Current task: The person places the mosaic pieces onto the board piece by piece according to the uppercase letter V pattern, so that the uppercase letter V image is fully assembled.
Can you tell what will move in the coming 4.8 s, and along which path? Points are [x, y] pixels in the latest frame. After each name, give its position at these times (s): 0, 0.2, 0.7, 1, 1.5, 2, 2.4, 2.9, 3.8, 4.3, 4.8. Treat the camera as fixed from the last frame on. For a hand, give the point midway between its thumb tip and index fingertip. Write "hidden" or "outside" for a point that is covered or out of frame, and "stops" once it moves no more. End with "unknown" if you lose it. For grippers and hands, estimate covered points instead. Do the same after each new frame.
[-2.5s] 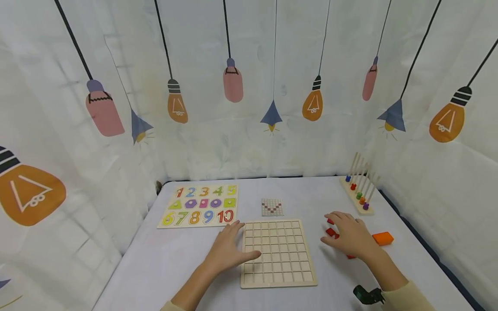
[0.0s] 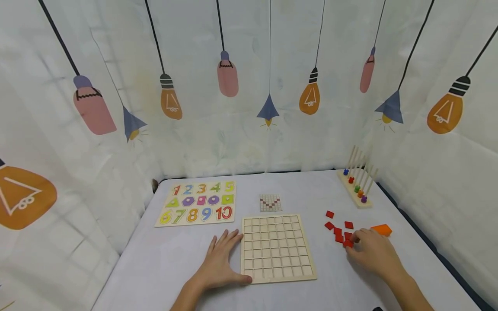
red square mosaic tile: [348, 244] [345, 241] [332, 238] [323, 240] [309, 242] [295, 246] [286, 249] [281, 254] [277, 261] stops
right hand: [345, 251] [340, 249] [327, 246] [318, 247] [304, 248] [289, 252] [280, 254] [273, 259] [272, 266] stops

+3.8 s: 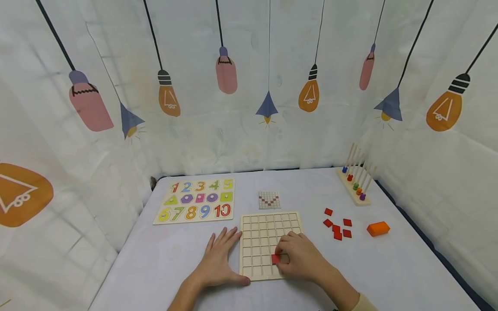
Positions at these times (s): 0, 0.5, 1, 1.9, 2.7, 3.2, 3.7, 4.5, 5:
right hand: [270, 264] [270, 264] [270, 263] [287, 251] [312, 239] [323, 241] [331, 242] stops

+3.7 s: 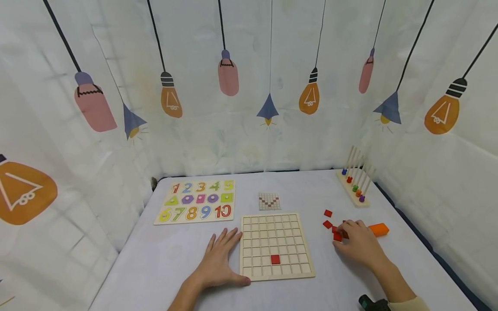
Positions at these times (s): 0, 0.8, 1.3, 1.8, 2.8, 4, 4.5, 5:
red square mosaic tile: [338, 237] [337, 237] [335, 238] [333, 238] [320, 236] [296, 242] [287, 244] [280, 246]
right hand: [330, 243] [334, 245] [330, 245] [328, 244] [315, 242] [288, 248] [279, 249] [271, 250]

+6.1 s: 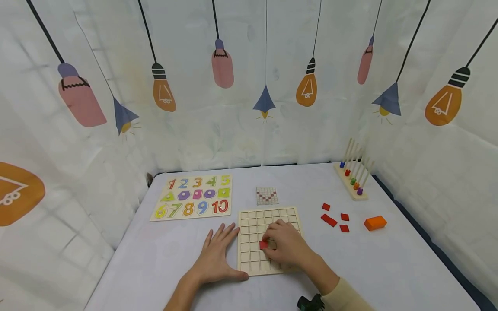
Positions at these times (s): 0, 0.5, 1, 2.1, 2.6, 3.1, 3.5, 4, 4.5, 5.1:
right hand: [256, 249] [255, 248] [257, 247] [292, 236] [307, 230] [318, 229] [324, 227] stops

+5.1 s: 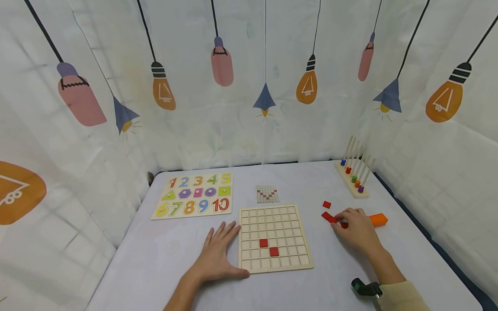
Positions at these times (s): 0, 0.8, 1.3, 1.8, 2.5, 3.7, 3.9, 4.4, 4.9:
red square mosaic tile: [332, 219] [332, 219] [321, 219] [306, 223] [286, 227] [263, 234] [260, 235] [255, 234] [254, 235]
right hand: [328, 225] [327, 224] [317, 223] [301, 228] [280, 232] [257, 238] [253, 238] [247, 237] [247, 238]

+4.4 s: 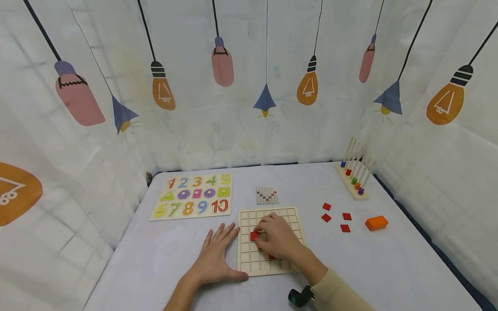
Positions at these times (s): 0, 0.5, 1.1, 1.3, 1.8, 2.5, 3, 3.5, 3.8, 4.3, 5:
right hand: [247, 239] [246, 240] [247, 239] [249, 238] [261, 234] [288, 225] [304, 223] [314, 220] [319, 220] stops

